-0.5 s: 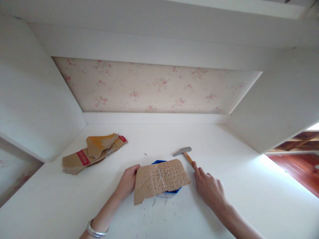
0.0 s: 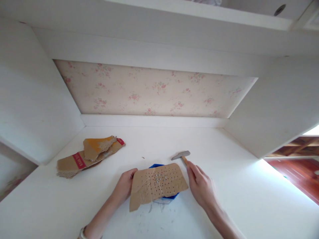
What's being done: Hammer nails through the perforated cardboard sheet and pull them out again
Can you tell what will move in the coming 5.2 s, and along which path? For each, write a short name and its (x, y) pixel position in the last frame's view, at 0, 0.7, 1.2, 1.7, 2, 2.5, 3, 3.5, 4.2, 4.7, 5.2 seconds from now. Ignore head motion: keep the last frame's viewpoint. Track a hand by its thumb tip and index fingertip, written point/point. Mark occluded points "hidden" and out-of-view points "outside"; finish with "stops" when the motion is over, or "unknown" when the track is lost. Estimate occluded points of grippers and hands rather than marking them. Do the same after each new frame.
wooden-handled hammer: (188, 165) (198, 165) stops
perforated cardboard sheet: (158, 185) (157, 184) (156, 183) (156, 181) (158, 174) (158, 172) (162, 166) (165, 151) (153, 145) (150, 151) (153, 151)
blue plastic basket: (167, 196) (167, 196) (167, 196) (167, 196) (160, 191) (160, 191) (160, 189) (161, 188) (160, 184) stops
left hand: (139, 178)/(138, 182) (140, 174)/(142, 181) (138, 168)/(139, 178) unknown
right hand: (189, 167)/(185, 161) (179, 165)/(176, 163) (176, 166)/(178, 175) (176, 165)/(177, 174) (178, 162)/(175, 167) (180, 162)/(176, 166) (182, 160)/(178, 167) (180, 159)/(177, 167) (168, 155)/(164, 153) (167, 157)/(162, 155) (159, 154)/(157, 154)

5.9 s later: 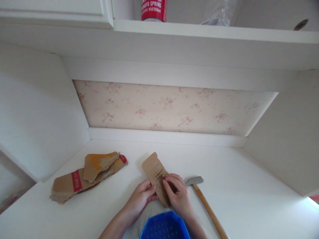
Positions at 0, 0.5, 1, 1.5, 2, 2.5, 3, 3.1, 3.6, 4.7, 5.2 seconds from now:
perforated cardboard sheet: (158, 179) (158, 180) (158, 180) (159, 180) (160, 179) (159, 179) (159, 181) (158, 181) (157, 178) (160, 184) (163, 183)
left hand: (159, 186)/(162, 179) (158, 186)/(162, 181) (159, 188)/(163, 182) (158, 186)/(162, 181) (158, 184)/(161, 180) (156, 183)/(158, 178) (155, 183)/(157, 180) (154, 182)/(154, 179) (153, 181)/(153, 177) unknown
right hand: (166, 182)/(164, 182) (164, 183)/(160, 183) (163, 184)/(159, 185) (164, 185)/(161, 183) (174, 179)/(171, 169) (165, 184)/(162, 177) (163, 184)/(158, 188) (164, 182)/(162, 188) (169, 184)/(162, 183) (165, 184)/(162, 177) (163, 186)/(163, 181)

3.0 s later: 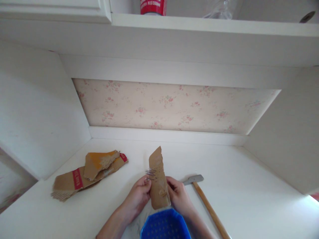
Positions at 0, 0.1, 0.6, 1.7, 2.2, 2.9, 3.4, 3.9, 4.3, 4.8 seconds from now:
perforated cardboard sheet: (159, 179) (158, 179) (157, 176) (160, 182) (163, 182) (162, 183) (160, 183) (161, 184) (162, 186) (164, 186)
right hand: (163, 182)/(158, 186) (164, 180)/(162, 187) (169, 183)/(162, 181) (165, 183)/(162, 175) (164, 184)/(164, 179) (166, 181)/(163, 180) (165, 182)/(161, 179) (166, 187)/(161, 178) (166, 186)/(161, 186) (165, 189)/(160, 188)

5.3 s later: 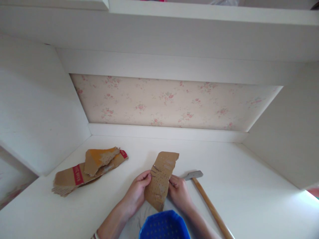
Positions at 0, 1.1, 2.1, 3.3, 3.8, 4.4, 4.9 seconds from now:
perforated cardboard sheet: (161, 180) (156, 174) (162, 179) (161, 177) (163, 178) (156, 172) (157, 175)
left hand: (154, 177)/(155, 173) (152, 173)/(153, 170) (158, 178)/(162, 173) (156, 176)/(159, 172) (156, 179)/(158, 175) (153, 176)/(155, 173) (152, 173)/(154, 170)
right hand: (165, 179)/(162, 187) (167, 178)/(163, 180) (164, 179)/(162, 175) (173, 174)/(168, 171) (163, 185)/(159, 187) (166, 178)/(161, 180) (166, 186)/(162, 187)

